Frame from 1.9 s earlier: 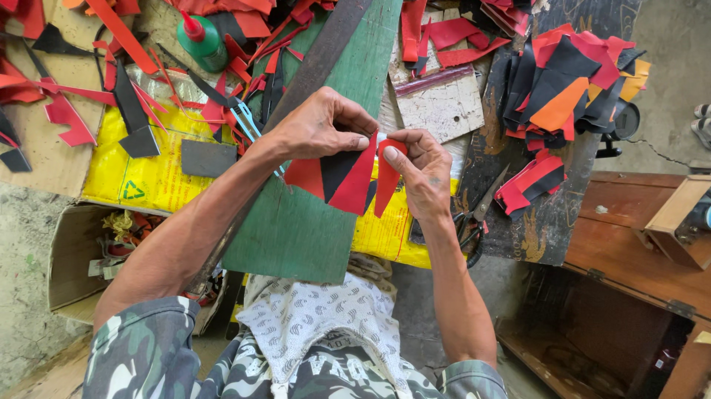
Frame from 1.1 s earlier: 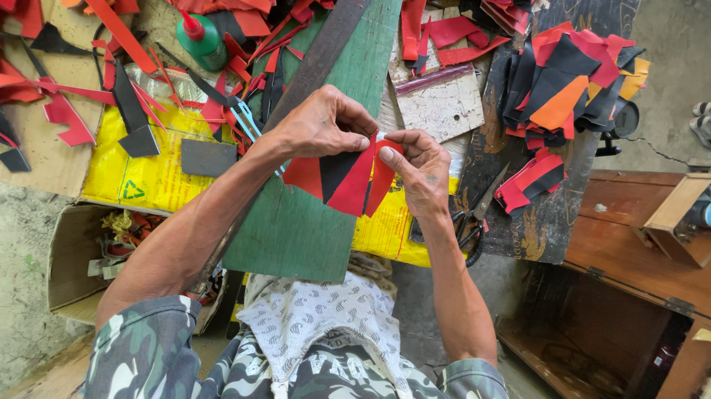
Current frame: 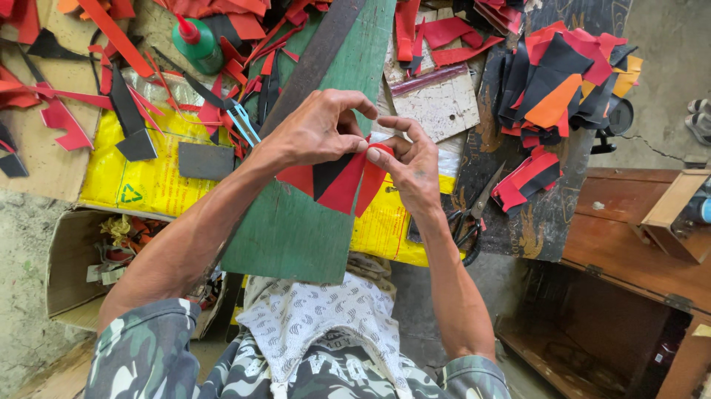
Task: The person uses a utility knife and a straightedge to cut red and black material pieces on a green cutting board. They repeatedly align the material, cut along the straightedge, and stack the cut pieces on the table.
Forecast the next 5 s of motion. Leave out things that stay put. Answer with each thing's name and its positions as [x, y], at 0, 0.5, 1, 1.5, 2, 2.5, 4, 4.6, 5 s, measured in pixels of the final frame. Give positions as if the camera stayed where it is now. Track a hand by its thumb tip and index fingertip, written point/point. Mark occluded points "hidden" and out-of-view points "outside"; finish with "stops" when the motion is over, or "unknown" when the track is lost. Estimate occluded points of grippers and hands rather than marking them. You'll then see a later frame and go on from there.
red and black patchwork panel: [328, 177] [365, 124] [328, 106] [322, 107] [320, 108] [320, 111] [320, 105] [321, 106] [328, 95]
orange-red wedge piece: [371, 181] [396, 155] [374, 132] [365, 144] [363, 145] [364, 144] [365, 138] [367, 135] [372, 123]
left hand: [363, 143]/[372, 114] [332, 186]/[327, 156] [353, 154]/[345, 125] [346, 139]/[339, 126] [346, 136]/[335, 124] [346, 137]/[333, 128] [346, 139]/[336, 116] [347, 140]/[335, 120] [347, 131]/[341, 110]
right hand: [369, 154]/[382, 120] [408, 126]/[426, 105] [376, 140]/[399, 118] [364, 153]/[377, 122] [361, 156]/[375, 121] stops

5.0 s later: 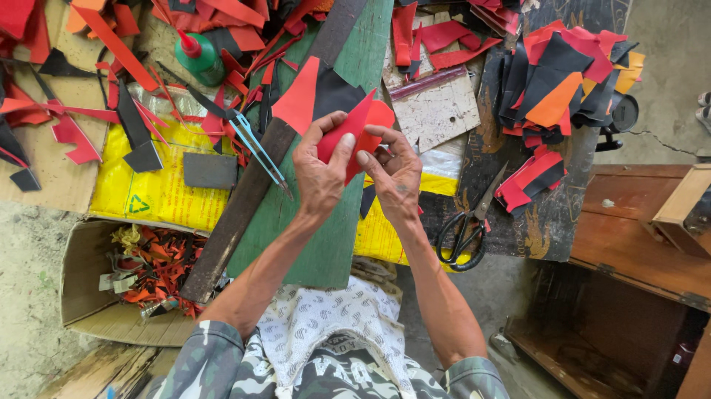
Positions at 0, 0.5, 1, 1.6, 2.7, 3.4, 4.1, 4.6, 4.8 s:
orange-red wedge piece: [372, 127] [374, 125] [374, 126] [374, 111] [373, 112] [371, 112] [373, 107] [370, 108] [380, 119]
left hand: [348, 136]/[341, 116] [353, 144]/[341, 114] [354, 147]/[341, 118] [353, 138]/[345, 113] [351, 146]/[344, 113] [351, 148]/[343, 111] [353, 145]/[342, 110] [351, 146]/[340, 116] [352, 148]/[348, 128]
right hand: [360, 156]/[370, 129] [367, 154]/[371, 128] [363, 156]/[367, 130] [366, 153]/[372, 128] [363, 159]/[369, 127] [362, 159]/[367, 126] [371, 148]/[363, 154] [361, 146]/[362, 154] [379, 129]/[370, 124]

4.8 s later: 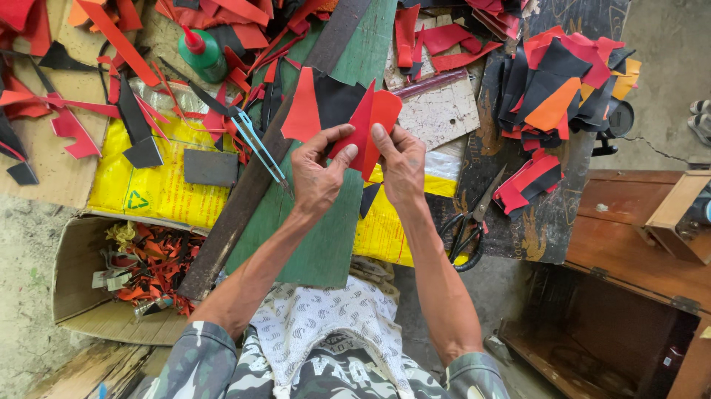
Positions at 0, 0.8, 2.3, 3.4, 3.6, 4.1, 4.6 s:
red and black patchwork panel: [336, 111] [353, 160] [352, 126] [340, 145] [339, 143] [339, 147] [342, 149]
orange-red wedge piece: [381, 120] [357, 122] [364, 94] [357, 104] stops
long dark straightedge: [274, 143] [281, 131] [325, 158] stops
light blue utility knife: [259, 144] [258, 146] [270, 269] [266, 277] [264, 275] stops
left hand: [353, 148]/[349, 129] [262, 172]/[280, 149] [292, 258]/[292, 275] [282, 266]/[270, 287] stops
right hand: [379, 130]/[371, 125] [418, 80]/[415, 65] [376, 116]/[386, 105] [345, 120]/[354, 91] [345, 122]/[352, 94] [344, 122]/[352, 92] [343, 128]/[350, 91]

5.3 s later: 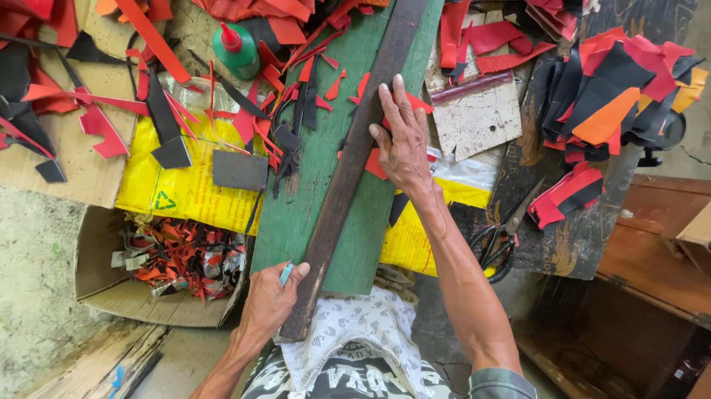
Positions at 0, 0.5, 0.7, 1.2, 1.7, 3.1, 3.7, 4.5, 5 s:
light blue utility knife: [286, 273] [284, 271] [283, 271] [283, 274] [250, 265] [356, 98] [352, 115] [334, 165] [324, 193]
left hand: [306, 265]/[296, 283] [305, 263]/[295, 285] [305, 264]/[290, 289] [306, 267]/[293, 291] [273, 257]/[269, 272] [359, 92]/[357, 116] [353, 112]/[349, 137] [336, 165]/[333, 170] [324, 193]/[326, 192]
right hand: [374, 129]/[385, 87] [365, 138]/[382, 84] [354, 156]/[384, 85] [351, 167]/[386, 83] [350, 166]/[384, 84] [352, 169]/[375, 89] stops

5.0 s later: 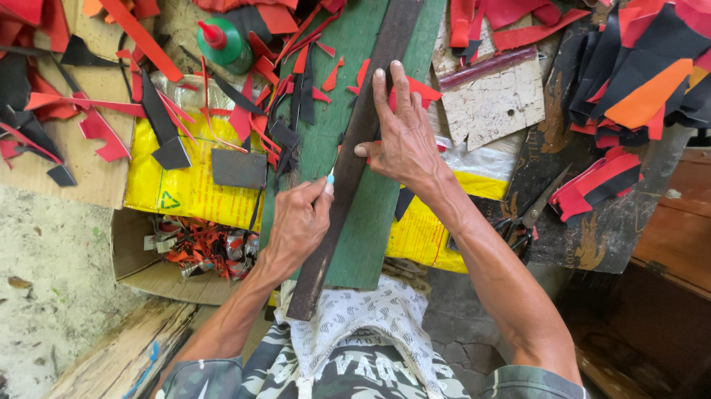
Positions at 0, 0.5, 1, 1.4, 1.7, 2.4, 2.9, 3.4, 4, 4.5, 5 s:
light blue utility knife: [329, 185] [356, 93] [360, 81] [359, 85] [350, 117] [334, 166] [319, 160] [321, 115] [359, 83] [360, 82] [352, 107]
left hand: [329, 185]/[331, 183] [359, 99]/[362, 89] [362, 79]/[364, 95] [360, 84]/[353, 101] [350, 117]/[343, 131] [335, 170]/[333, 173] [326, 171]/[321, 156] [335, 124]/[322, 98] [360, 83]/[363, 80] [360, 81]/[355, 93] [351, 112]/[347, 118]

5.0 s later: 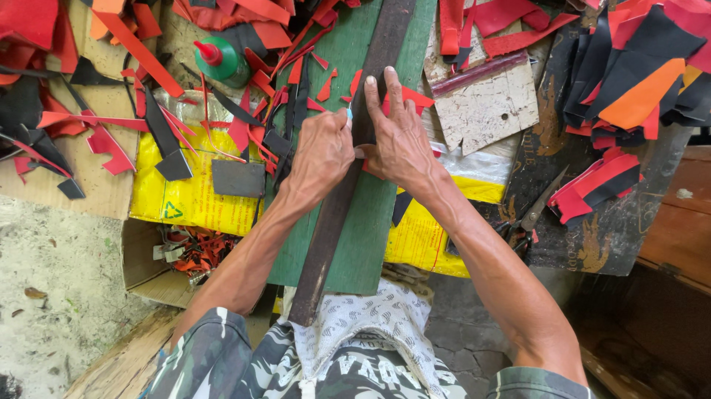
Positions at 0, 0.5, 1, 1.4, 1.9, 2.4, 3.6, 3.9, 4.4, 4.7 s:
light blue utility knife: [349, 115] [344, 134] [336, 162] [332, 181] [321, 156] [309, 109] [355, 94] [355, 95] [349, 116] [338, 142]
left hand: [348, 120]/[345, 126] [344, 141]/[340, 141] [337, 168]/[337, 159] [331, 195]/[330, 184] [336, 162]/[322, 162] [322, 115]/[315, 107] [356, 94]/[353, 103] [353, 100]/[351, 111] [350, 126]/[345, 121] [339, 143]/[335, 145]

